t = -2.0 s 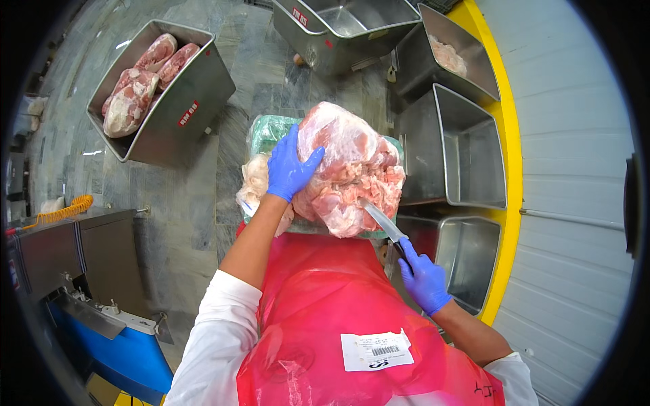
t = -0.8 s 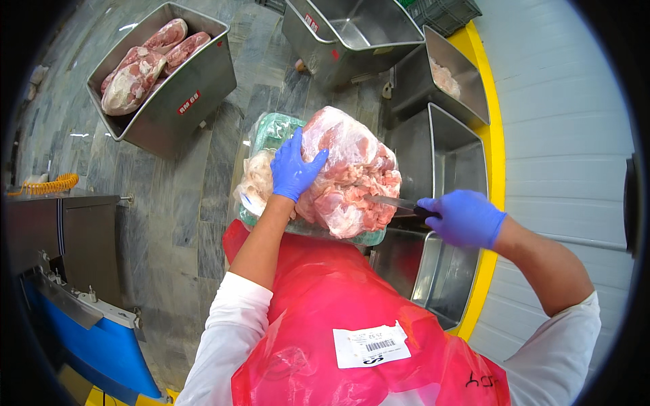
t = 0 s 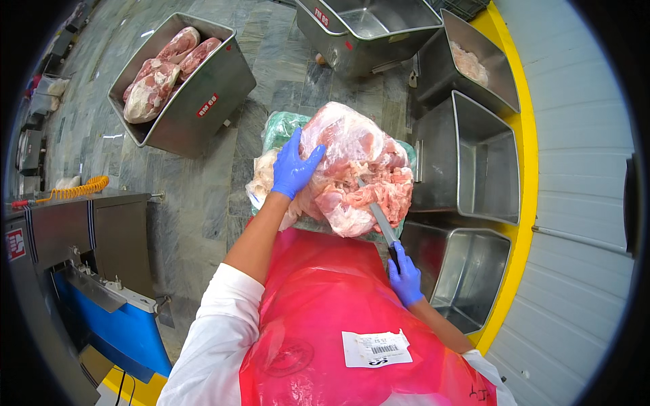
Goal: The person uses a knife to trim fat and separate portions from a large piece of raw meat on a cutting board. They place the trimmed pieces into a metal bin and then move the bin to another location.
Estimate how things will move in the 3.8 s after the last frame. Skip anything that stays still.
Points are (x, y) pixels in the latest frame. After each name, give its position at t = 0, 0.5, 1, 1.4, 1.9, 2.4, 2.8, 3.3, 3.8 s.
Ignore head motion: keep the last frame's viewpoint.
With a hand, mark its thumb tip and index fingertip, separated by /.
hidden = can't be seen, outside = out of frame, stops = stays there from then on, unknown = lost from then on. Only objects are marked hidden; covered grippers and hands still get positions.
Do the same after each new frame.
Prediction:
black-handled knife: (387, 232) (375, 231) (385, 240) (393, 250) (404, 215) (392, 233) (387, 233) (404, 235) (394, 238)
left hand: (323, 149)/(295, 131) (323, 150)/(308, 125) (347, 180)/(354, 172) (303, 139)/(303, 133) (332, 152)/(300, 127) (328, 154)/(300, 132) (328, 151)/(299, 132) (330, 167)/(299, 154) (323, 168)/(294, 153)
right hand: (388, 262)/(397, 242) (374, 254)/(383, 236) (391, 272)/(400, 253) (408, 285)/(413, 266) (439, 238)/(433, 220) (404, 267)/(407, 242) (393, 267)/(400, 246) (423, 268)/(424, 246) (399, 274)/(406, 252)

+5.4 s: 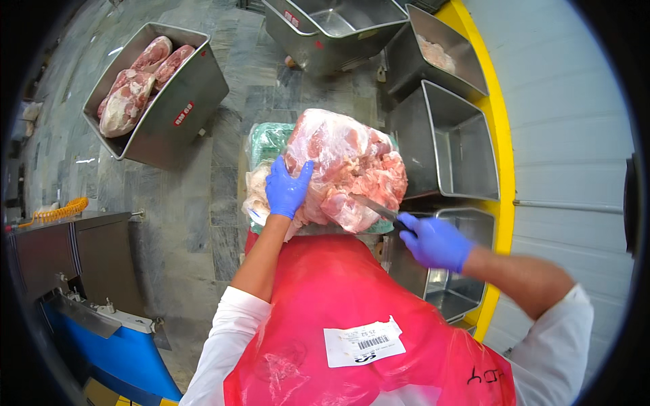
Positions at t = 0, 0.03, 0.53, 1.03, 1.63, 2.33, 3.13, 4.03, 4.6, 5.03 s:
black-handled knife: (387, 213) (388, 216) (381, 227) (397, 237) (403, 212) (402, 229) (390, 221) (396, 221) (398, 230) (382, 221)
left hand: (310, 165)/(281, 155) (310, 166)/(281, 157) (304, 163)/(277, 157) (299, 165)/(285, 154) (312, 164)/(283, 154) (300, 162)/(279, 157) (307, 167)/(282, 160) (294, 159)/(272, 154) (305, 165)/(279, 162) (307, 166)/(281, 164)
right hand: (404, 235)/(402, 224) (405, 240)/(403, 227) (388, 256)/(392, 235) (418, 271)/(417, 250) (438, 233)/(428, 215) (433, 262)/(426, 240) (416, 254)/(409, 231) (416, 252)/(411, 231) (433, 260)/(423, 240) (408, 252)/(401, 231)

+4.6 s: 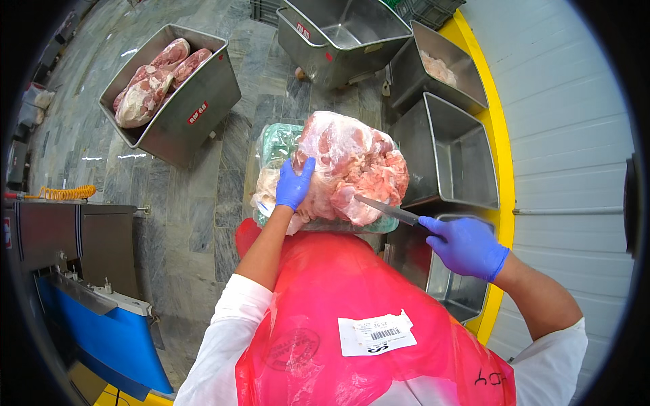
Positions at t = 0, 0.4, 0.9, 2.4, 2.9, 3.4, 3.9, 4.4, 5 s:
black-handled knife: (399, 213) (384, 207) (383, 227) (385, 229) (376, 227) (372, 225) (398, 228) (396, 231) (407, 228)
left hand: (312, 161)/(287, 159) (314, 162)/(289, 161) (309, 161)/(287, 159) (311, 167)/(287, 164) (297, 158)/(283, 161) (299, 167)/(278, 154) (355, 174)/(339, 165) (331, 173)/(322, 175) (307, 181)/(300, 174)
right hand: (433, 240)/(423, 223) (409, 235)/(402, 216) (399, 260)/(396, 240) (392, 263)/(395, 240) (381, 259)/(384, 240) (376, 253)/(380, 235) (415, 260)/(411, 237) (411, 263)/(411, 239) (427, 261)/(424, 238)

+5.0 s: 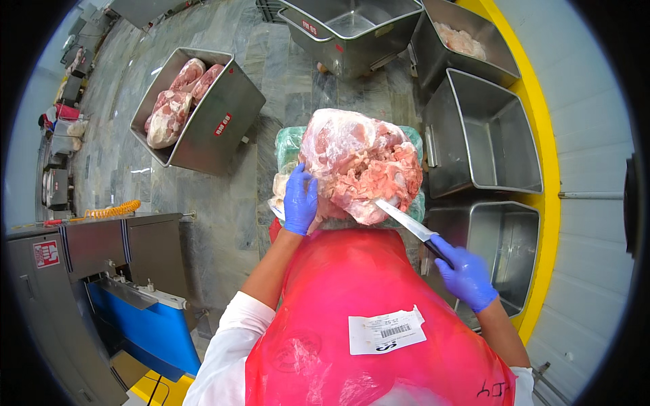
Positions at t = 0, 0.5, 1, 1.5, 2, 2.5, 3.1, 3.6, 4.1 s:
black-handled knife: (416, 227) (404, 220) (382, 209) (402, 217) (415, 228) (393, 235) (366, 214) (410, 210) (403, 217)
left hand: (316, 182)/(309, 176) (327, 194)/(322, 197) (329, 195)/(326, 197) (320, 197)/(316, 195) (312, 184)/(308, 178) (315, 184)/(312, 176) (316, 191)/(313, 190) (313, 191)/(313, 180) (303, 194)/(304, 181)
right hand: (438, 263)/(434, 238) (440, 256)/(429, 229) (413, 239)/(402, 212) (421, 244)/(417, 224) (444, 266)/(438, 241) (423, 285)/(413, 253) (399, 260)/(385, 227) (438, 235)/(421, 218) (427, 240)/(417, 225)

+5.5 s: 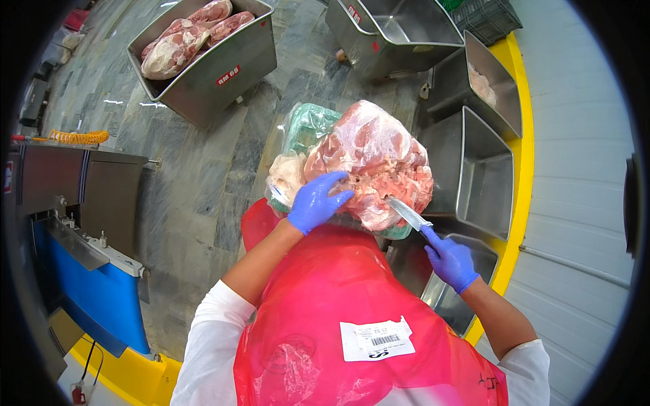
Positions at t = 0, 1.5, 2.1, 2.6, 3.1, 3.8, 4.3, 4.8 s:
black-handled knife: (413, 218) (408, 218) (409, 220) (411, 218) (430, 240) (426, 236) (423, 235) (416, 248)
left hand: (350, 194)/(342, 174) (337, 212)/(326, 206) (340, 208)/(339, 215) (327, 206)/(322, 207) (309, 178)/(305, 177) (359, 234)/(366, 214) (356, 193)/(362, 180) (335, 208)/(328, 208)
right hand: (429, 249)/(423, 227) (421, 248)/(421, 222) (421, 250)/(423, 225) (424, 249)/(424, 224) (454, 275)/(453, 250) (452, 277)/(449, 247) (447, 275)/(446, 248) (432, 289)/(437, 264)

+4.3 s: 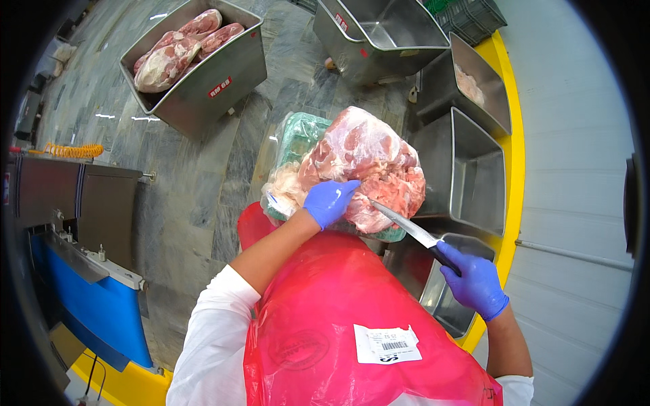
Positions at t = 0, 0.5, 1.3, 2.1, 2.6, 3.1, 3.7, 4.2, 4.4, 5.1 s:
black-handled knife: (418, 233) (412, 247) (421, 247) (418, 246) (422, 242) (417, 211) (402, 210) (399, 229) (399, 227) (399, 200)
left hand: (351, 196)/(357, 183) (331, 211)/(325, 212) (362, 202)/(344, 209) (368, 212)/(366, 202) (363, 222)/(378, 203) (367, 233)/(391, 222) (324, 185)/(305, 157) (320, 184)/(304, 154) (320, 183)/(303, 154) (327, 189)/(306, 157)
right hand: (444, 271)/(442, 245) (430, 287)/(433, 262) (439, 287)/(441, 265) (429, 286)/(434, 265) (435, 281)/(440, 259) (452, 234)/(443, 216) (436, 236)/(431, 215) (415, 264)/(417, 239) (416, 263)/(416, 237) (432, 215)/(431, 204)

